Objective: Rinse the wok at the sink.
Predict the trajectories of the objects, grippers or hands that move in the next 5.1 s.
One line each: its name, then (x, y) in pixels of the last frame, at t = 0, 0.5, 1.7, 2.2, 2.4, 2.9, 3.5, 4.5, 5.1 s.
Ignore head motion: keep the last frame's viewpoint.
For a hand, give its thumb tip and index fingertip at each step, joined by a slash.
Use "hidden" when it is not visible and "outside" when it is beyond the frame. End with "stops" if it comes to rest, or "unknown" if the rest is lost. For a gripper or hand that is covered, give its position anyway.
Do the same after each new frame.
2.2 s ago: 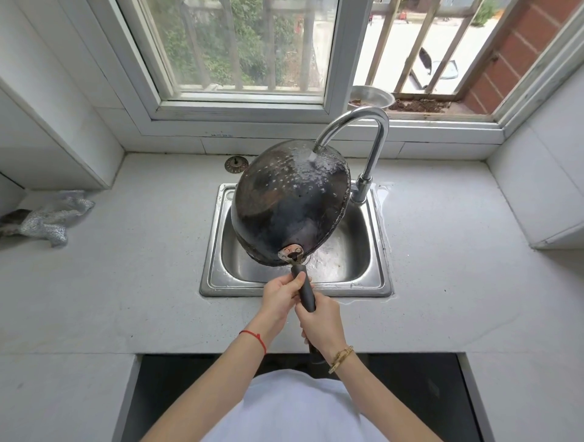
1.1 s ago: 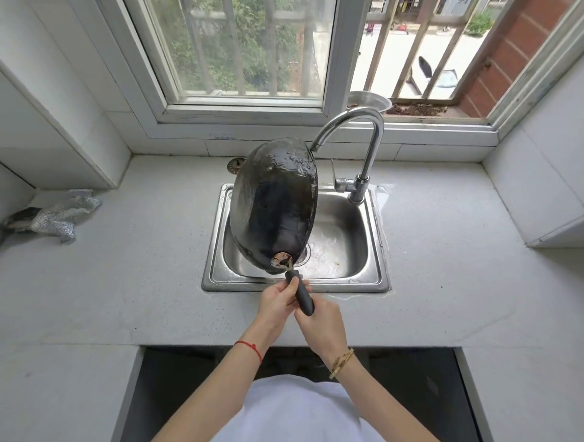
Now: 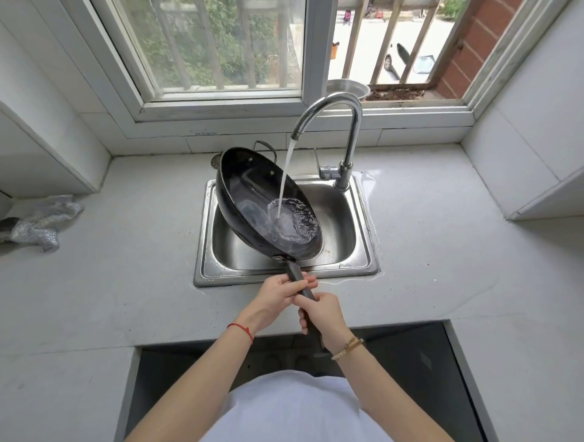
black wok with long handle: (270, 204) (268, 217) (266, 205) (256, 202) (252, 203) (254, 202) (235, 200) (250, 199) (252, 192)
left hand: (308, 282)/(308, 276) (301, 291)/(305, 287) (295, 277)/(300, 272) (296, 286)/(300, 278) (295, 282)/(298, 280) (290, 278)/(295, 270) (271, 274)/(285, 268) (292, 277)/(292, 284) (291, 272)/(287, 279)
right hand: (293, 299)/(297, 306) (285, 307)/(285, 316) (281, 296)/(280, 306) (288, 304)/(291, 314) (284, 302)/(286, 314) (280, 294)/(280, 304) (267, 307)/(272, 316) (283, 302)/(284, 306) (280, 300)/(281, 307)

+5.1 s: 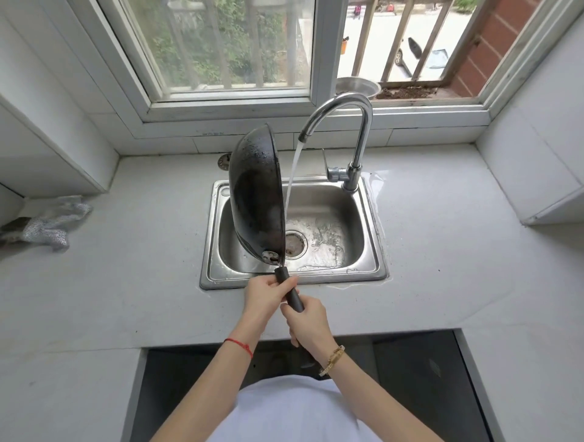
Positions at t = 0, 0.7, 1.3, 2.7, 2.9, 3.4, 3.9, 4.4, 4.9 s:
black wok with long handle: (258, 196) (261, 193) (273, 203) (292, 192) stops
left hand: (297, 278)/(294, 285) (298, 272)/(302, 274) (306, 283)/(307, 287) (316, 266)/(313, 265) (315, 265)/(312, 265) (312, 266)/(310, 266) stops
right hand: (286, 306)/(287, 314) (287, 302)/(292, 310) (300, 308)/(302, 312) (302, 291)/(303, 300) stops

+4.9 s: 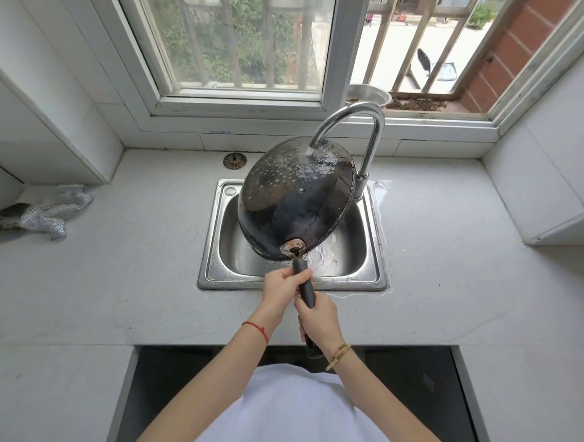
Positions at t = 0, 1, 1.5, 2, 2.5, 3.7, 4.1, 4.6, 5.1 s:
black wok with long handle: (296, 199) (293, 198) (291, 197) (287, 200) (290, 204) (288, 204) (282, 207) (258, 202) (274, 207)
left hand: (311, 272)/(311, 274) (307, 273)/(307, 273) (306, 273)/(307, 274) (305, 277)/(307, 278) (307, 277)/(307, 279) (305, 279)/(304, 278) (301, 285)/(303, 285) (304, 289)/(302, 286) (314, 288)/(316, 285)
right hand: (298, 299)/(298, 308) (296, 301)/(295, 309) (296, 303)/(293, 310) (297, 304)/(295, 311) (293, 304)/(293, 311) (291, 305)/(291, 311) (292, 311)/(290, 318) (288, 309)/(292, 322) (300, 305)/(307, 313)

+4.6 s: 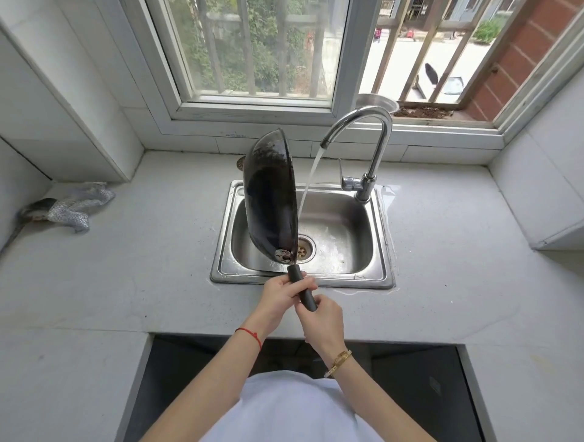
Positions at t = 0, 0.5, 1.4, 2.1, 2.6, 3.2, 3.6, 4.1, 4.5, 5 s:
black wok with long handle: (271, 198) (286, 203) (288, 210) (286, 218) (286, 218) (288, 216) (288, 217) (287, 217) stops
left hand: (314, 280)/(312, 278) (323, 280)/(324, 278) (309, 286)/(314, 285) (300, 300)/(303, 298) (303, 300)/(306, 297) (303, 296)/(304, 291) (304, 297)/(304, 292) (303, 297)/(304, 295) (300, 301)/(300, 299) (304, 303)/(306, 298)
right hand: (297, 300)/(301, 312) (309, 297)/(316, 305) (297, 303)/(296, 313) (289, 317)/(289, 320) (298, 301)/(309, 302) (336, 172)/(339, 163) (334, 171)/(345, 161) (326, 252)/(333, 245) (293, 325)/(300, 325) (296, 312)/(295, 321)

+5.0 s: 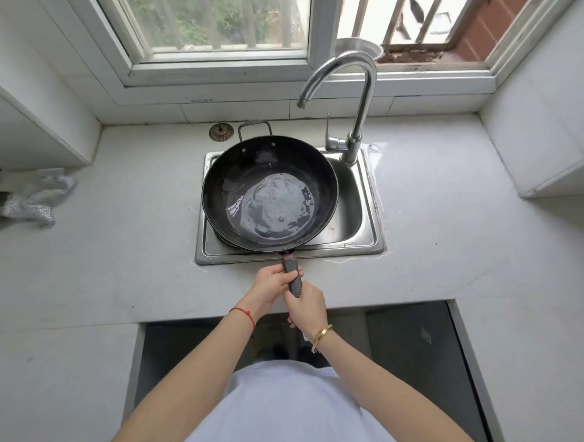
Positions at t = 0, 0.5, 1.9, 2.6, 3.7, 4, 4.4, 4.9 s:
black wok with long handle: (270, 194) (274, 183) (249, 179) (241, 165) (224, 145) (214, 131) (217, 144) (220, 140)
left hand: (295, 277)/(297, 271) (312, 271)/(314, 262) (288, 261)/(295, 255) (287, 257)/(292, 254) (267, 253)/(264, 252) (264, 247)/(260, 243) (265, 250)/(264, 249) (268, 248)/(265, 246)
right hand: (288, 287)/(287, 297) (304, 282)/(303, 294) (286, 289)/(290, 299) (281, 278)/(289, 294) (247, 287)/(255, 290) stops

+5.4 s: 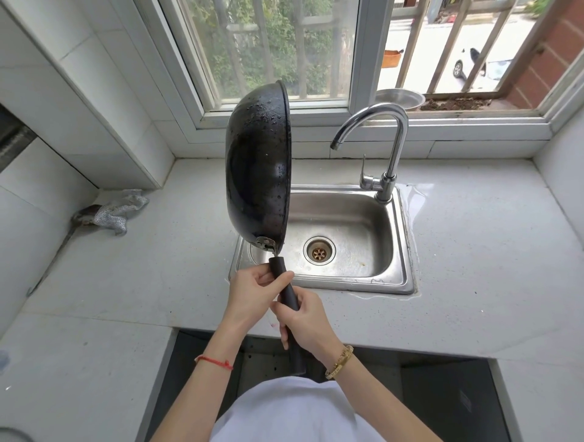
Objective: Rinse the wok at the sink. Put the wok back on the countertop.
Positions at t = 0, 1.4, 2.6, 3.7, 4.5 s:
black wok with long handle: (259, 169) (252, 175) (306, 255) hidden hidden
left hand: (291, 272)/(287, 266) (300, 262)/(305, 253) (306, 411)/(321, 392) unknown
right hand: (271, 303)/(276, 307) (287, 296)/(294, 300) (273, 431)/outside outside unknown

